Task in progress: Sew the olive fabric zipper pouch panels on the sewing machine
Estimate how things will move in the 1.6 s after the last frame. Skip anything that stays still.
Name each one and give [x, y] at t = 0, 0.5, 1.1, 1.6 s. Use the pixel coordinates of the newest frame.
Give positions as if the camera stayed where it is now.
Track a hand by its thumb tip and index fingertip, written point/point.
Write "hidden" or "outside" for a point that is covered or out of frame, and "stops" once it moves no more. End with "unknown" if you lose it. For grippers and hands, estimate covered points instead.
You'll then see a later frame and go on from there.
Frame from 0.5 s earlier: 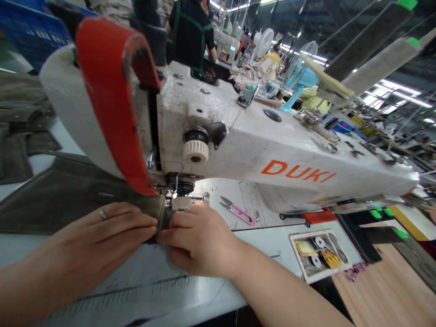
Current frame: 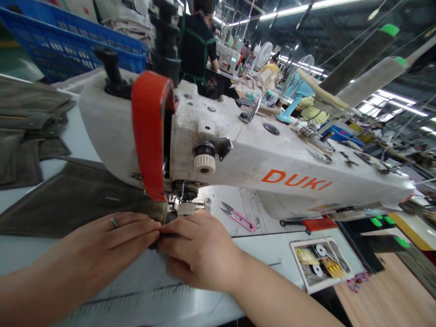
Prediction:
olive fabric pouch panel: [89, 202] [87, 184] [87, 183] [83, 184]
left hand: [132, 247]/[159, 238] [130, 221]/[163, 220] [131, 219]/[161, 221] unknown
right hand: [167, 258]/[159, 250] [166, 245]/[159, 232] [173, 239]/[163, 226] [169, 244]/[158, 228]

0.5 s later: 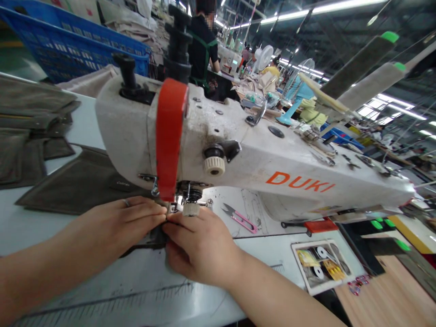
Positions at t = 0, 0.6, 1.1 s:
right hand: [169, 246]/[162, 233] [176, 240]/[165, 226] [172, 245]/[161, 229]

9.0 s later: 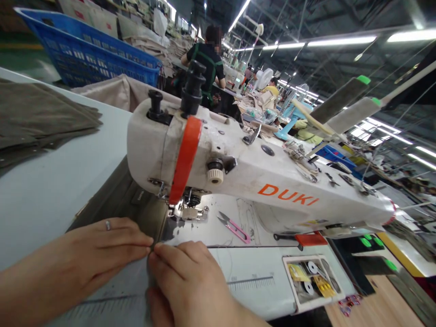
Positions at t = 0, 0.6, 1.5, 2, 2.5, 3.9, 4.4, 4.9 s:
olive fabric pouch panel: [126, 207] [120, 183] [123, 174] [117, 171] [85, 227] [88, 210] [87, 206] [99, 184]
right hand: [147, 297]/[145, 261] [160, 256]/[157, 230] [163, 246]/[156, 231] [167, 243]/[157, 233] [168, 258]/[157, 250] [177, 244]/[163, 230] [176, 244]/[161, 221] [189, 223]/[184, 221]

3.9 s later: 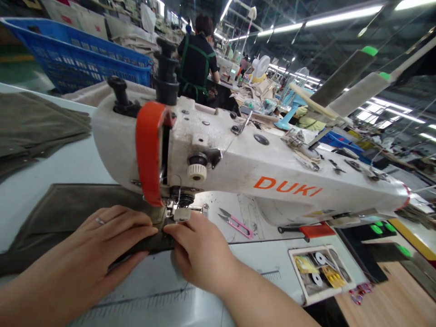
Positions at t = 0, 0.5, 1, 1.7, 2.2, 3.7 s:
olive fabric pouch panel: [82, 216] [81, 212] [92, 189] [86, 192] [89, 193] [92, 181]
left hand: [142, 245]/[158, 230] [141, 247]/[163, 230] [138, 222]/[158, 219] [147, 221]/[154, 215] [143, 234]/[159, 224] [155, 207]/[162, 212]
right hand: [178, 244]/[162, 230] [177, 244]/[160, 221] [188, 222]/[183, 220] [174, 231]/[173, 228] [168, 235]/[167, 231] [173, 223]/[165, 216]

